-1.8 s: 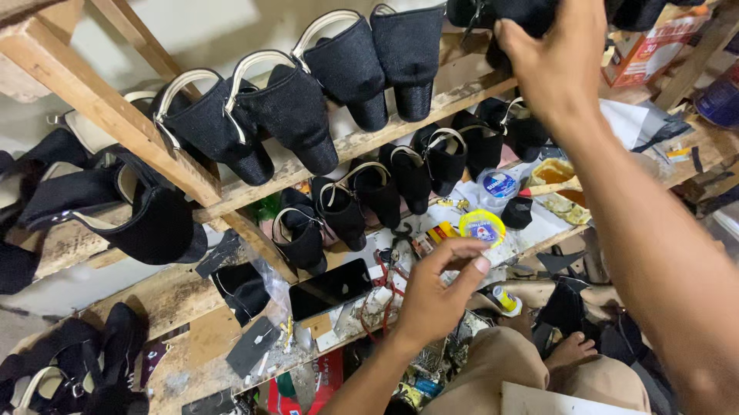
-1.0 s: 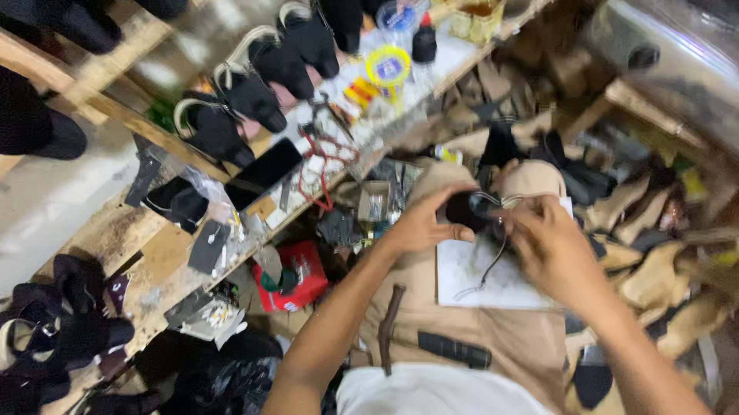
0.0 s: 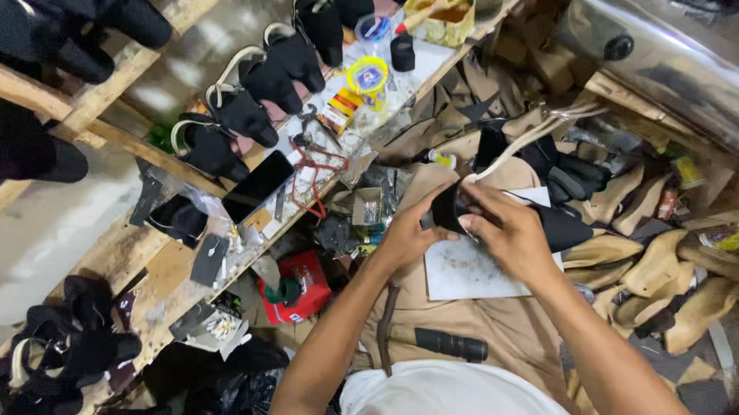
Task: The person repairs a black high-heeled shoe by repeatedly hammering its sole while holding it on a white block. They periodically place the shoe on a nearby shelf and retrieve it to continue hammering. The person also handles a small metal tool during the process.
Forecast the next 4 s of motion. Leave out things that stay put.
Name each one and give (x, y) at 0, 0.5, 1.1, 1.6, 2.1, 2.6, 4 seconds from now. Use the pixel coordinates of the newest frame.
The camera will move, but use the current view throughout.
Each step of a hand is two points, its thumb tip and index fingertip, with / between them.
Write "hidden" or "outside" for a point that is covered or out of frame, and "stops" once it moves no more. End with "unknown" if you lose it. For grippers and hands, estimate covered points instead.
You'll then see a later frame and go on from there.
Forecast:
cobbler's hammer with black grip: (418, 338) (418, 338) (418, 338) (418, 338) (413, 323) (510, 245) (502, 244)
left hand: (457, 240)/(447, 183) (425, 226)/(430, 205) (364, 202)/(366, 200) (375, 201)/(377, 199) (375, 208)/(365, 209) (446, 220)/(448, 208) (458, 251)/(436, 191)
right hand: (464, 227)/(468, 192) (417, 231)/(428, 193) (422, 232)/(433, 180) (415, 341)/(418, 324) (419, 338)/(420, 324) (511, 260)/(498, 264) (513, 266)/(509, 257)

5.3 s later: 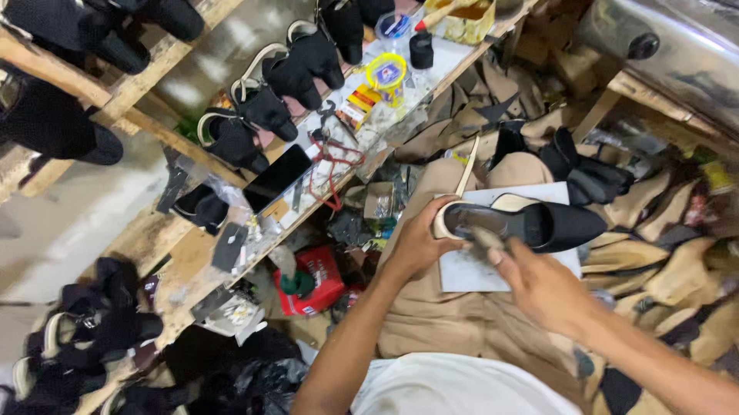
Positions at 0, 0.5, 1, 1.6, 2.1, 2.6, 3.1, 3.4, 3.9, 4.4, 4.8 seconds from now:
cobbler's hammer with black grip: (490, 240) (515, 244) (565, 248) (542, 245) (543, 257) (585, 334) (551, 300) (687, 391) (626, 326) (530, 248) (537, 261)
left hand: (467, 244)/(456, 195) (433, 228)/(423, 191) (391, 193)/(392, 194) (386, 200)/(383, 193) (455, 238)/(468, 225) (469, 241)/(479, 214) (470, 251)/(469, 203) (472, 254)/(460, 199) (469, 253)/(456, 198) (370, 218)/(374, 216) (381, 202)/(382, 200)
right hand: (493, 255)/(507, 252) (525, 263)/(523, 279) (568, 267)/(535, 280) (546, 264)/(521, 282) (548, 280)/(526, 296) (543, 306)/(533, 291) (556, 319)/(543, 285) (540, 289)/(529, 280) (518, 281)/(520, 274) (535, 271)/(525, 290) (541, 284)/(527, 300)

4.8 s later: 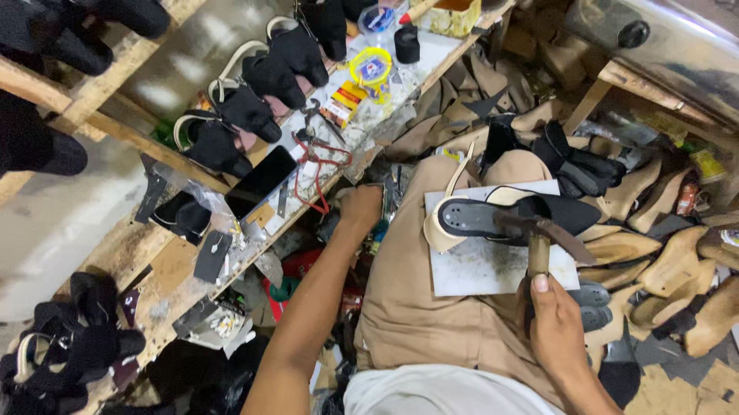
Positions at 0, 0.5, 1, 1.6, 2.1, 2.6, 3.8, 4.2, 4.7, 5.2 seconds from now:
black high-heeled shoe with ankle strap: (516, 216) (516, 216) (529, 211) (525, 199) (525, 199) (524, 209) (533, 189) (508, 220) (509, 219) (514, 215)
cobbler's hammer with black grip: (538, 254) (523, 250) (525, 253) (507, 225) (511, 237) (563, 280) (433, 307) stops
left hand: (373, 199)/(373, 197) (392, 214)/(395, 206) (465, 210)/(474, 196) (469, 196)/(460, 156) (472, 195)/(458, 160) (477, 236)/(450, 164) (450, 222)/(434, 169) (419, 206)/(422, 199) (440, 213)/(421, 172) (442, 258)/(436, 190)
right hand: (543, 278)/(529, 296) (527, 275)/(517, 295) (540, 271)/(532, 296) (539, 238)/(532, 243) (536, 241)/(524, 242) (560, 278)/(561, 256) (526, 240)/(552, 192) (462, 245)/(473, 197) (457, 250)/(465, 205) (503, 232)/(503, 206)

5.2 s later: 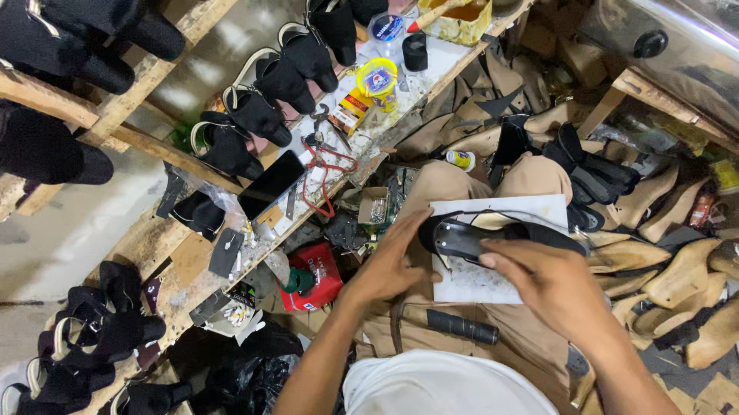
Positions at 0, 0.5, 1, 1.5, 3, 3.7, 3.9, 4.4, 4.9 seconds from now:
black high-heeled shoe with ankle strap: (499, 239) (458, 249) (439, 213) (376, 47) outside hidden hidden hidden hidden
black high-heeled shoe with ankle strap: hidden hidden hidden hidden outside (497, 208) (519, 231) (507, 213) (501, 218)
left hand: (431, 273)/(427, 210) (442, 202)/(434, 175) (417, 172)/(415, 152) (416, 160)/(376, 118) outside (450, 232)/(457, 178) (455, 236)/(463, 185) (428, 231)/(426, 171) (425, 194)/(427, 181)
right hand: (485, 257)/(487, 231) (515, 278)/(486, 269) (469, 203)/(464, 211) (448, 127)/(447, 110) outside (487, 244)/(479, 222) (464, 236)/(476, 195) (429, 219)/(441, 178) (432, 225)/(444, 185)

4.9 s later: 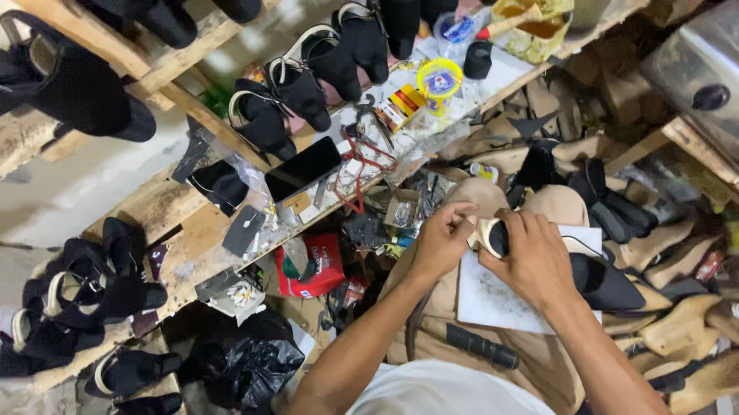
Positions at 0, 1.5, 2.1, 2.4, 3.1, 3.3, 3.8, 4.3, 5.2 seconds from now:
black high-heeled shoe with ankle strap: (560, 263) (571, 272) (572, 278) (560, 271) (560, 270) (558, 273) (555, 273) (549, 273) (546, 270)
cobbler's hammer with black grip: (446, 333) (562, 304) (589, 310) (583, 310) (553, 303) (566, 291) (556, 316) (531, 313) (575, 314)
left hand: (474, 219)/(477, 205) (420, 226)/(410, 221) (510, 254)/(510, 239) (502, 255)/(489, 230) (507, 264)/(484, 227) (514, 298)/(499, 224) (501, 295)/(490, 229) (491, 285)/(482, 221) (405, 216)/(404, 210)
right hand: (482, 255)/(503, 217) (566, 324)/(551, 327) (597, 334)/(577, 302) (589, 329)/(587, 288) (558, 320)/(568, 277) (579, 335)/(567, 336) (541, 312)/(553, 324) (542, 339)/(539, 348) (577, 347)/(559, 363)

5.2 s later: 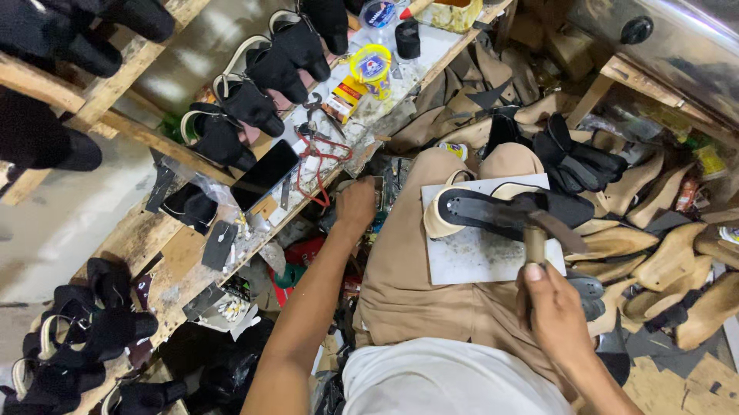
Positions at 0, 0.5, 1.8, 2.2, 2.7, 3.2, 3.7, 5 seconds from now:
cobbler's hammer with black grip: (535, 244) (510, 272) (514, 275) (549, 309) (691, 350) (561, 272) (503, 280) (502, 258)
left hand: (368, 193)/(368, 188) (384, 228)/(387, 221) (455, 237)/(462, 215) (451, 230)/(457, 204) (459, 247)/(449, 189) (450, 244)/(439, 186) (376, 194)/(375, 186) (415, 210)/(413, 196)
right hand: (531, 268)/(522, 290) (503, 297)/(498, 302) (521, 305)/(517, 272) (559, 315)/(537, 287) (564, 303)/(547, 292) (516, 276)/(514, 279) (506, 305)/(501, 287) (501, 281)/(498, 288)

